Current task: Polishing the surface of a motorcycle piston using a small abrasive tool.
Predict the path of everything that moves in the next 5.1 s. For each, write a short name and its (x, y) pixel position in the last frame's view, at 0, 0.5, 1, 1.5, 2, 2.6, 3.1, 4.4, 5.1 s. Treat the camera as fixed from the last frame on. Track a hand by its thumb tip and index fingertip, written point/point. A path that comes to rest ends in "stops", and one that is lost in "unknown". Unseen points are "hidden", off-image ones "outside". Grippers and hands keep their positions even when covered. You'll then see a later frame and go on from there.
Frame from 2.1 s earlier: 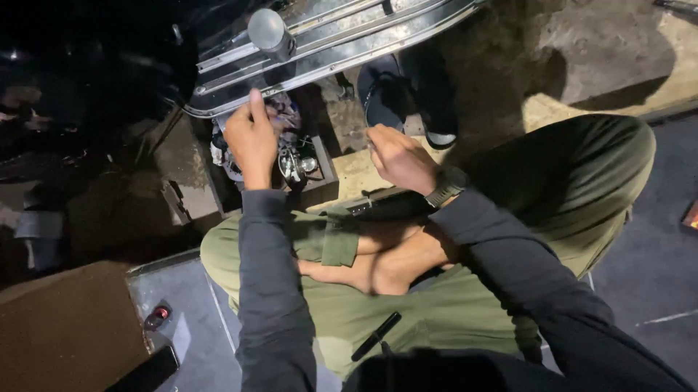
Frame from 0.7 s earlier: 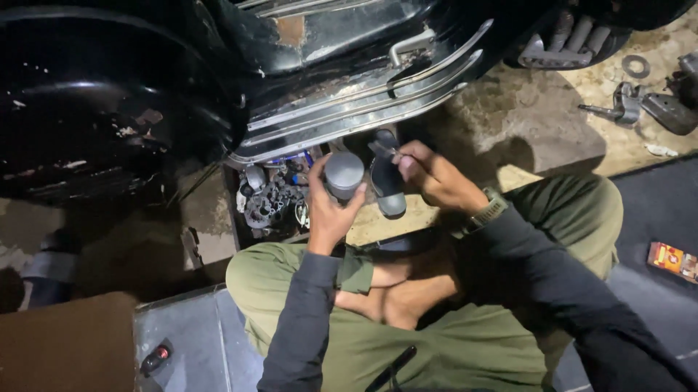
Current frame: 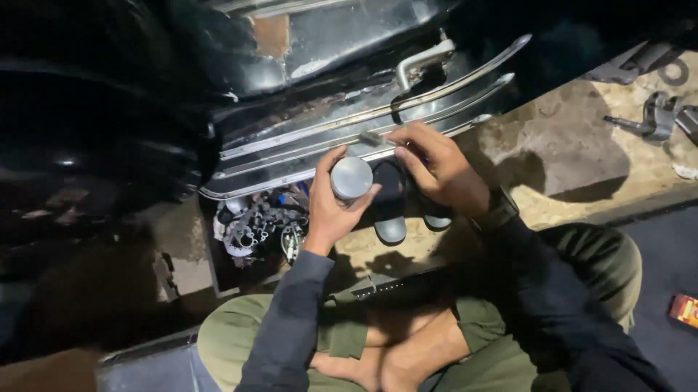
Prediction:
grey metal piston: (351, 180) (354, 168) (353, 154) (354, 143) (362, 137) (365, 147) (364, 147) (365, 151) (363, 145)
small blue-handled abrasive tool: (395, 144) (384, 142) (387, 141) (396, 116) (390, 129) (409, 123) (417, 123) (405, 142) (414, 130)
left hand: (378, 187)/(342, 146) (379, 176)/(351, 141) (376, 160)/(351, 126) (373, 153)/(346, 119) (381, 146)/(353, 114) (379, 161)/(358, 123) (382, 163)/(357, 126) (375, 161)/(360, 125) (381, 161)/(356, 125)
right hand: (398, 152)/(386, 141) (387, 152)/(381, 137) (391, 145)/(387, 137) (401, 125)/(394, 108) (391, 137)/(387, 121) (409, 127)/(405, 113) (414, 123)/(412, 119) (383, 148)/(396, 146) (402, 129)/(410, 130)

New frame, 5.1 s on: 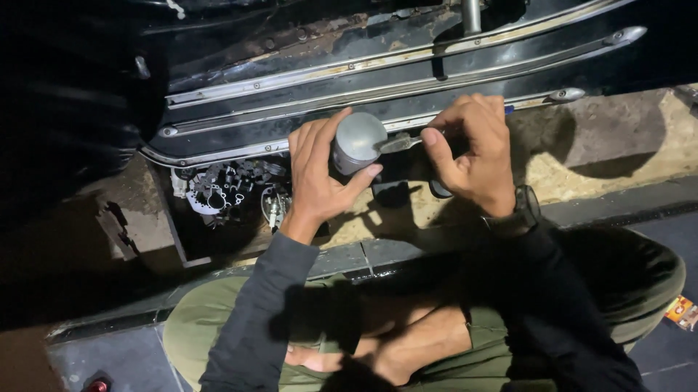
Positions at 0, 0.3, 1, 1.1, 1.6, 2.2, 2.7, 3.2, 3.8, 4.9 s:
small blue-handled abrasive tool: (438, 133) (441, 130) (445, 129) (439, 134) (430, 146) (442, 137) (424, 148) (443, 134) (430, 135) (425, 133)
left hand: (384, 167)/(347, 108) (386, 171)/(349, 110) (383, 164)/(345, 108) (386, 166)/(351, 109) (377, 164)/(359, 111) (371, 163)/(359, 110) (364, 162)/(359, 110) (369, 161)/(360, 109) (373, 160)/(363, 104) (369, 156)/(365, 102)
right hand: (422, 131)/(431, 127) (428, 128)/(435, 126) (436, 128)/(440, 126) (424, 131)/(432, 130) (405, 149)/(418, 145) (424, 139)/(437, 132) (392, 158)/(410, 151) (418, 140)/(433, 131) (395, 145)/(416, 136) (392, 145)/(408, 136)

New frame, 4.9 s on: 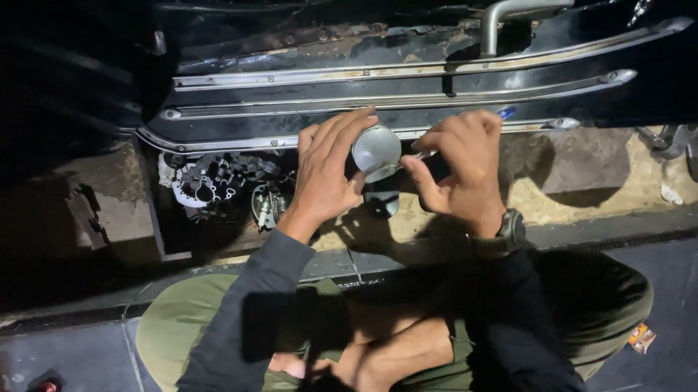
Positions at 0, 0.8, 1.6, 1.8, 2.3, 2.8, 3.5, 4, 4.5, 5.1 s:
small blue-handled abrasive tool: (433, 150) (432, 151) (437, 149) (453, 141) (433, 152) (425, 155) (441, 146) (424, 154) (443, 143) (430, 153)
right hand: (401, 158)/(416, 151) (404, 159)/(420, 152) (409, 156)/(424, 150) (430, 146)/(443, 140) (400, 160)/(415, 154) (392, 163)/(410, 156) (416, 148)/(428, 142) (393, 160)/(409, 154) (417, 145)/(431, 141) (397, 159)/(412, 151)

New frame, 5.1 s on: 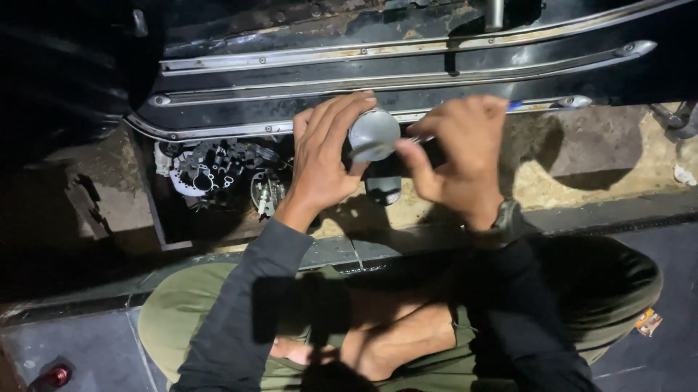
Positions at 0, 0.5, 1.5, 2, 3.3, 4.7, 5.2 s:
small blue-handled abrasive tool: (432, 134) (429, 137) (447, 125) (439, 121) (456, 118) (446, 117) (430, 129)
left hand: (372, 154)/(375, 97) (373, 153)/(376, 96) (374, 151)/(374, 97) (380, 145)/(362, 97) (372, 145)/(350, 102) (385, 150)/(363, 101) (379, 157)/(367, 103)
right hand: (397, 142)/(413, 133) (394, 144)/(409, 135) (410, 132)/(428, 124) (444, 117)/(421, 116) (471, 114)/(429, 110) (438, 110)/(445, 113) (400, 134)/(423, 137)

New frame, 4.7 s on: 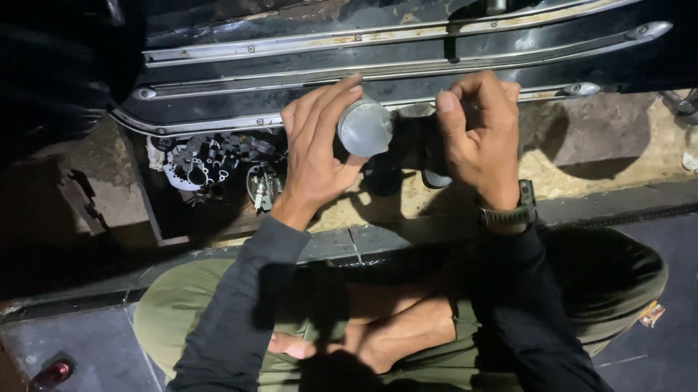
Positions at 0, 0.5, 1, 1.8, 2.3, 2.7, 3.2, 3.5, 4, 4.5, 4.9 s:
small blue-handled abrasive tool: (449, 107) (433, 120) (457, 114) (448, 114) (455, 112) (466, 109) (448, 112) (457, 105) (455, 109) (441, 118) (453, 115)
right hand: (441, 99)/(449, 102) (401, 125)/(426, 128) (424, 116)/(451, 123) (413, 118)/(443, 124) (421, 113)/(450, 114) (423, 110)/(455, 112) (400, 118)/(433, 116) (411, 104)/(444, 108) (403, 104)/(442, 113) (379, 118)/(424, 122) (398, 107)/(441, 118)

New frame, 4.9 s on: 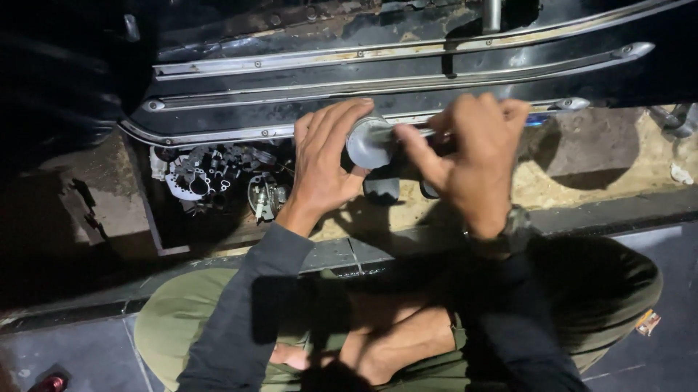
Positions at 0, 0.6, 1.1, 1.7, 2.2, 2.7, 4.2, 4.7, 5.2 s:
small blue-handled abrasive tool: (447, 131) (432, 137) (452, 129) (453, 128) (431, 139) (436, 140) (458, 126) (452, 129) (453, 130)
right hand: (395, 123)/(436, 134) (379, 138)/(420, 149) (402, 121)/(441, 137) (401, 122)/(437, 135) (369, 137)/(410, 147) (372, 138)/(413, 146) (402, 119)/(443, 132) (401, 126)/(440, 137) (397, 127)/(440, 139)

